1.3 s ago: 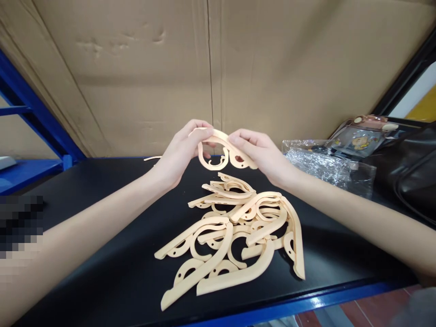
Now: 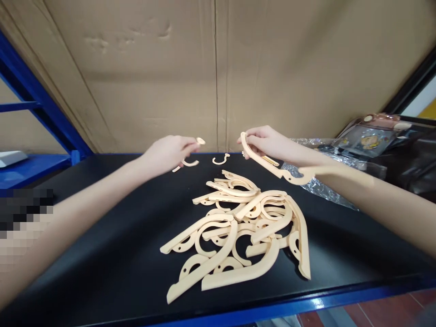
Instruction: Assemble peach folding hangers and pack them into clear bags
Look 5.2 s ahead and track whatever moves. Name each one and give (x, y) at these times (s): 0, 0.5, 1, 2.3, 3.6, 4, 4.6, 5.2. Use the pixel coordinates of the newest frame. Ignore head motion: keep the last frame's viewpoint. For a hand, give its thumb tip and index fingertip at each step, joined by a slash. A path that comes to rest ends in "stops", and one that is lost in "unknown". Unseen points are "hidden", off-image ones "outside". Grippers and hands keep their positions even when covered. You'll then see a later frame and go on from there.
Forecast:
peach folding hanger: (286, 173) (230, 174) (225, 165) (161, 148) hidden hidden hidden hidden
peach folding hanger: (237, 183) (237, 183) (237, 183) (237, 183) (237, 183) (235, 183) (236, 172) (238, 176)
peach hanger hook: (191, 156) (170, 163) (170, 163) (170, 163) (221, 156) hidden hidden hidden
left hand: (200, 149)/(198, 156) (183, 142)/(181, 146) (223, 162)/(216, 174) (167, 143)/(158, 149) (224, 146)/(219, 149) (228, 158)/(221, 165) (230, 153)/(231, 161) (212, 129)/(210, 141)
right hand: (245, 140)/(238, 147) (255, 139)/(252, 133) (240, 157)/(241, 147) (263, 148)/(260, 152) (242, 183)/(240, 181) (234, 183)/(237, 184) (237, 157)/(239, 160) (224, 132)/(223, 136)

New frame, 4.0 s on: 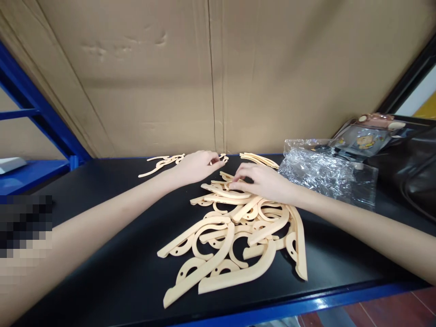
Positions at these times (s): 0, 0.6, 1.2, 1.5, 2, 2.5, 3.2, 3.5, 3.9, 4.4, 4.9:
peach folding hanger: (230, 186) (232, 176) (235, 180) (244, 178) (255, 149) (248, 169) (236, 184) (224, 175) (206, 185) (207, 173) (198, 161)
peach hanger end piece: hidden hidden (206, 154) (210, 149) (171, 155) (177, 161) hidden hidden hidden hidden hidden
left hand: (225, 162)/(218, 168) (226, 156)/(228, 165) (208, 133)/(206, 145) (207, 128)/(204, 141) (184, 152)/(177, 157) (179, 169)/(176, 159) (182, 154)/(188, 147) (234, 176)/(223, 184) (230, 181)/(216, 181) (227, 168)/(209, 167) (222, 138)/(211, 160)
right hand: (230, 186)/(234, 187) (234, 161)/(236, 163) (220, 136)/(220, 140) (215, 134)/(214, 137) (245, 114)/(241, 116) (269, 144)/(267, 134) (266, 158)/(268, 153) (265, 155)/(269, 153) (229, 171)/(226, 171) (237, 160)/(231, 165) (244, 148)/(247, 152)

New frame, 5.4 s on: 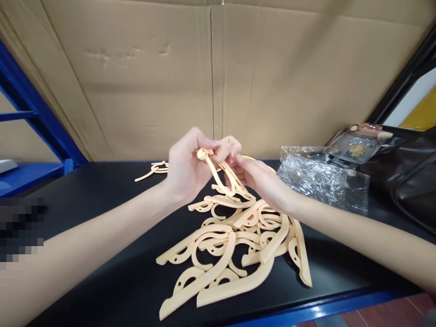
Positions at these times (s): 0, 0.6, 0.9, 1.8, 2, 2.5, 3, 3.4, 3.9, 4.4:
peach folding hanger: (225, 174) (232, 171) (232, 175) (264, 160) (257, 164) (221, 170) (209, 187) (219, 188) (228, 186) hidden
left hand: (223, 133)/(203, 160) (220, 163)/(223, 179) (225, 166)/(220, 178) (223, 157)/(223, 163) (225, 154)/(223, 161) (226, 166)/(230, 171) (227, 172)/(228, 180) (225, 180)/(232, 189) (233, 194)/(233, 207) unknown
right hand: (231, 157)/(221, 173) (242, 163)/(240, 157) (240, 169)/(236, 168) (253, 147)/(252, 152) (256, 146)/(258, 145) (253, 156)/(254, 154) (231, 173)/(228, 171) (239, 177)/(234, 175) (240, 182)/(239, 183) (252, 152)/(253, 155)

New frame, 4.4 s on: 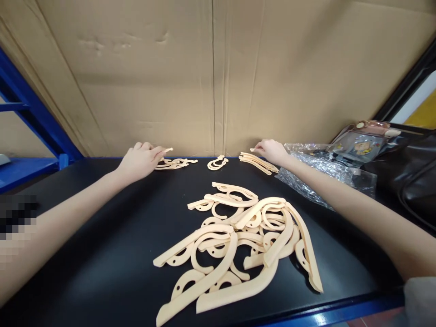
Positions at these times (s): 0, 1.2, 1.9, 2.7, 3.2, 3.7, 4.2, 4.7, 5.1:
peach hanger arm piece: (259, 151) (251, 160) (253, 159) (251, 160) (250, 158) (250, 159) hidden hidden hidden
right hand: (253, 149)/(255, 152) (254, 156)/(251, 156) (262, 156)/(258, 159) (259, 160)/(256, 160) (259, 159)/(255, 158) (253, 162)/(252, 159) (249, 159)/(247, 156) (241, 186)/(241, 189) (235, 184)/(234, 185)

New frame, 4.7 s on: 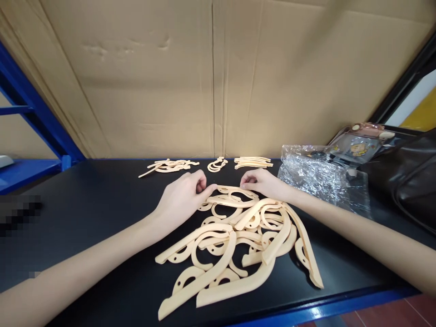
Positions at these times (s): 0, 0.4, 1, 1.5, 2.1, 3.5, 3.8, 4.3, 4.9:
peach folding hanger: (233, 193) (232, 191) (235, 175) (259, 175) (279, 154) (206, 188) (207, 189) (202, 202) (225, 178)
peach hanger end piece: hidden hidden hidden (209, 148) (188, 138) hidden hidden hidden hidden
left hand: (216, 185)/(205, 190) (223, 186)/(216, 193) (215, 141)/(218, 152) (224, 129)/(228, 143) (198, 137)/(194, 148) (231, 169)/(227, 179) (232, 172)/(215, 183) (236, 187)/(221, 185) (216, 160)/(224, 153)
right hand: (240, 187)/(240, 189) (234, 185)/(233, 186) (234, 152)/(230, 142) (232, 135)/(230, 138) (249, 117)/(245, 127) (236, 167)/(227, 167) (239, 169)/(233, 173) (251, 150)/(245, 151) (223, 164)/(219, 176)

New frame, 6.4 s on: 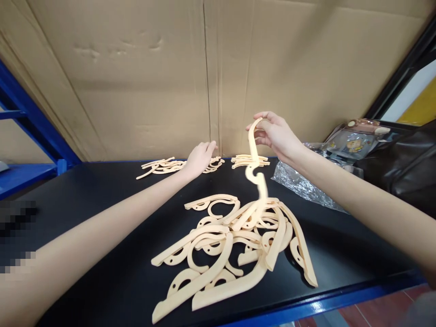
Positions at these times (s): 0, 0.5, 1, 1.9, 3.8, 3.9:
peach folding hanger: (255, 171) (220, 171) (218, 159) hidden hidden hidden
peach folding hanger: (215, 203) (215, 203) (215, 203) (215, 203) (238, 164) (238, 162)
left hand: (217, 144)/(221, 155) (224, 165)/(226, 174) (217, 157)/(218, 165) (182, 164)/(185, 158) (175, 155)/(180, 156) (175, 156)/(181, 156)
right hand: (255, 126)/(256, 118) (241, 157)/(235, 157) (234, 158)/(226, 158) (222, 181)/(221, 180) (252, 119)/(248, 122) (253, 118)/(250, 121)

